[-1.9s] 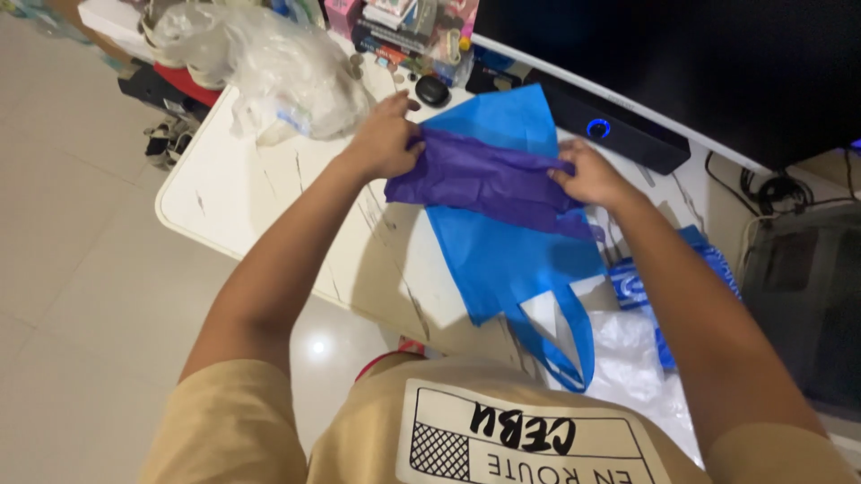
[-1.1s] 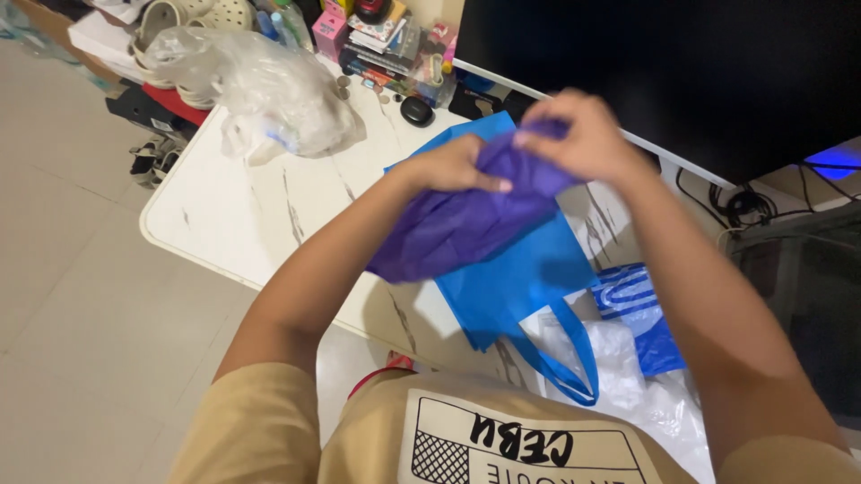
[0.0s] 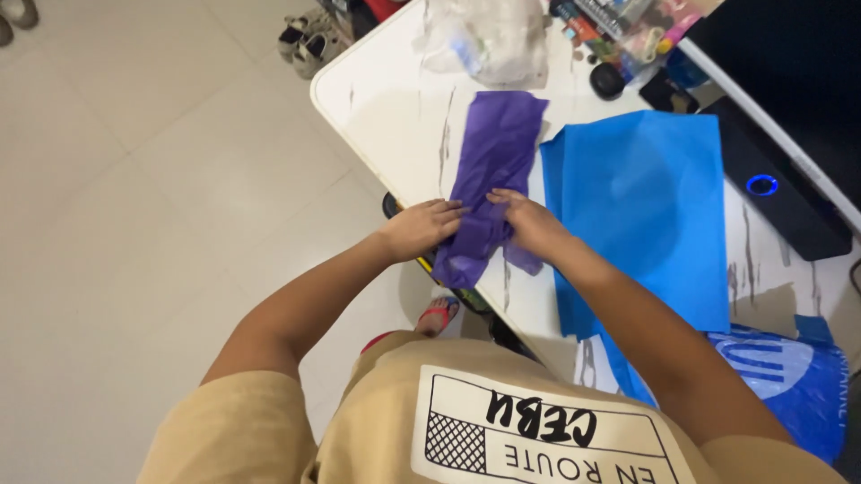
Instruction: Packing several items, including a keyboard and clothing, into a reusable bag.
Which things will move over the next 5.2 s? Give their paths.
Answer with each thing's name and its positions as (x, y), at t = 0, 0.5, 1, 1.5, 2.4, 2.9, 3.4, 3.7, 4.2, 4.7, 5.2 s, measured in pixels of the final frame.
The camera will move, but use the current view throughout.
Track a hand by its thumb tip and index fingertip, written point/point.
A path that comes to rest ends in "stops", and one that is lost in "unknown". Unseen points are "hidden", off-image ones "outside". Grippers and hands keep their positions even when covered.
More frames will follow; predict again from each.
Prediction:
purple fabric bag: (491, 181) (497, 164) (502, 161) (494, 181) (517, 166) (686, 278) (750, 376) (767, 355) (683, 341) (636, 305) (673, 239)
blue reusable tote bag: (638, 215) (638, 215) (638, 215) (638, 215) (638, 215) (638, 215) (638, 215) (680, 251) (609, 216) (616, 190) (727, 196)
left hand: (442, 235)/(454, 223) (474, 201)/(456, 217) (472, 200)/(487, 176) (476, 188)/(476, 193) (524, 143)/(527, 143) (687, 256)/(683, 217) (570, 330)/(576, 333) (644, 299)/(677, 282) (597, 162)/(604, 152) (566, 271)/(589, 240) (718, 120)/(703, 112)
right hand: (505, 235)/(485, 207) (504, 211)/(504, 209) (504, 241)/(488, 196) (502, 181)/(504, 177) (555, 145)/(562, 119) (677, 269)/(672, 248) (757, 371)/(758, 345) (779, 355)/(768, 332) (702, 329)/(691, 304) (645, 297)/(635, 283) (683, 242)/(678, 227)

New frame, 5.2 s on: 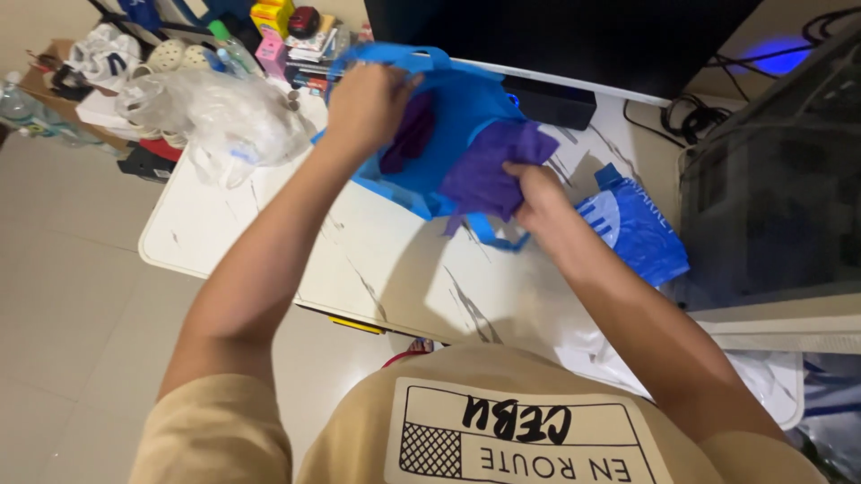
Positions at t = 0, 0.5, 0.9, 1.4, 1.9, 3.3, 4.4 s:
blue reusable tote bag: (437, 132) (482, 147) (468, 149) (460, 149) (449, 171) (447, 175) (595, 190)
left hand: (419, 85)/(412, 86) (460, 99)/(441, 119) (444, 96)/(422, 125) (437, 102)/(423, 111) (337, 85)/(324, 70) (385, 179)/(364, 150) outside
right hand: (499, 168)/(493, 160) (429, 132)/(421, 129) (414, 122)/(411, 118) (403, 148)/(392, 123) (402, 165)/(389, 146) (448, 205)/(439, 199) outside

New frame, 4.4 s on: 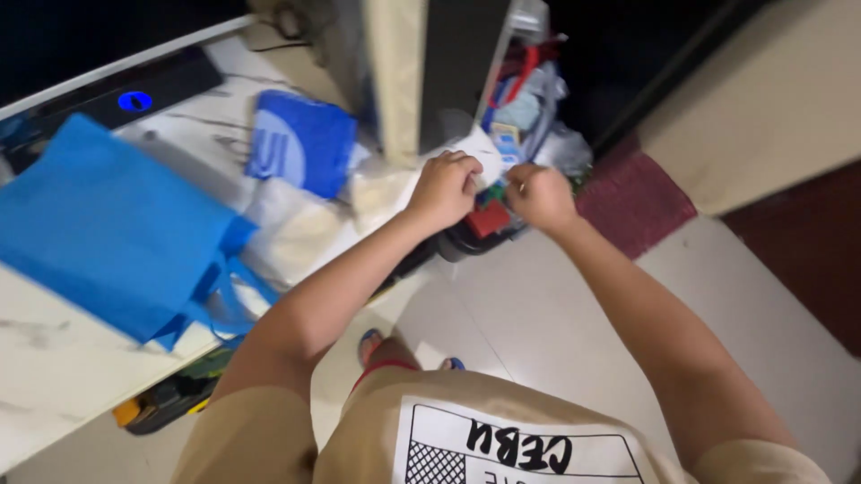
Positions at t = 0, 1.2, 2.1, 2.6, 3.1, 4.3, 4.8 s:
white ice cube tray: hidden hidden (454, 34) (461, 11) outside outside outside
white keyboard in a translucent plastic bag: hidden (491, 13) (484, 5) (476, 3) outside (493, 43) (492, 32)
left hand: (467, 180)/(476, 172) (518, 93)/(517, 88) (509, 36)/(480, 5) (502, 45)/(480, 7) (498, 35)/outside (512, 91)/(480, 45) (513, 95)/(479, 40)
right hand: (511, 192)/(506, 184) (524, 31)/outside (475, 44)/(474, 34) (472, 16)/(475, 16) outside outside outside

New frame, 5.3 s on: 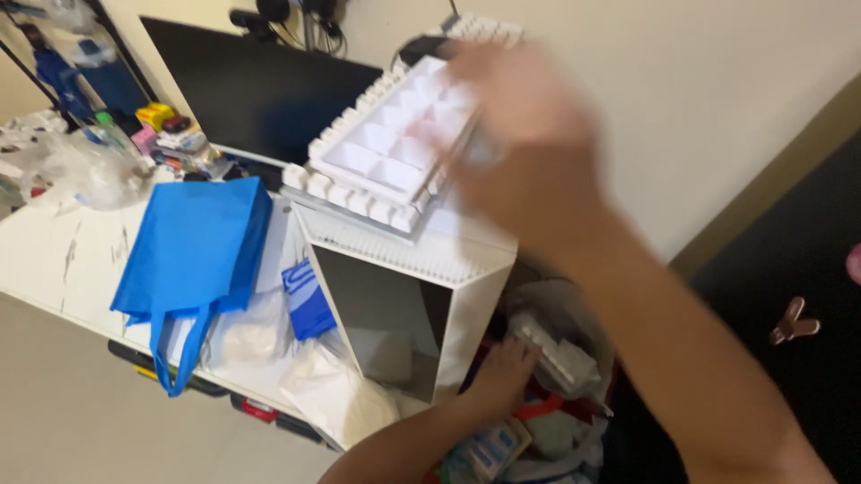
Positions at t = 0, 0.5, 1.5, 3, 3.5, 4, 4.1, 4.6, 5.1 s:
white keyboard in a translucent plastic bag: (554, 354) (545, 362) (540, 343) (728, 353) (725, 400) (604, 442) (596, 425) (598, 438) (647, 451)
left hand: (525, 392)/(541, 350) (524, 390)/(542, 362) (533, 376)/(537, 341) (619, 340)/(616, 305) (634, 477)/(655, 428) (575, 482)/(593, 457) outside/(588, 454) outside/(574, 457) (494, 432)/(479, 411)
right hand: (429, 138)/(449, 86) (638, 264)/(628, 265) (543, 329)/(528, 329) (786, 376)/(809, 351) (768, 461)/(801, 447) outside outside outside/(621, 454) outside/(634, 452)

